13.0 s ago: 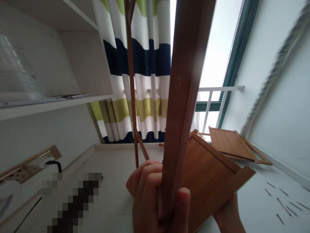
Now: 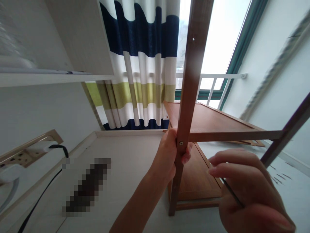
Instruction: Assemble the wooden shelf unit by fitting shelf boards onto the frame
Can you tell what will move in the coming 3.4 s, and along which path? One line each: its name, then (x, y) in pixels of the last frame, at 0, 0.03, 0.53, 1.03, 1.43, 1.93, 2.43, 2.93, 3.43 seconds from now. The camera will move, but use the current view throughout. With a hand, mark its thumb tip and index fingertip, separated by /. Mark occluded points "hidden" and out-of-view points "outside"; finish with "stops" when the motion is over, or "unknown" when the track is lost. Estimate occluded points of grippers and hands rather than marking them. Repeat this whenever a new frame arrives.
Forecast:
metal hex key: (227, 191) (227, 192) (201, 161) (203, 162) (187, 153) (184, 150) (189, 149) (184, 149) (183, 148)
left hand: (180, 131)/(184, 143) (180, 131)/(184, 143) (181, 127)/(184, 144) (181, 130)/(183, 142) (181, 128)/(181, 142) (180, 130)/(184, 136) (183, 130)/(184, 144) (181, 130)/(186, 140) (181, 131)/(187, 137)

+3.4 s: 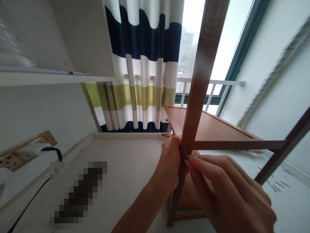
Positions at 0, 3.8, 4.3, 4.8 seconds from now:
wooden shelf frame with base board: (190, 131) (188, 125) (187, 125) (184, 127)
wooden shelf board: (217, 129) (216, 123) (217, 123) (215, 124)
right hand: (197, 173)/(191, 163) (197, 165)/(186, 157) (193, 160)/(188, 162) (196, 160)/(193, 164)

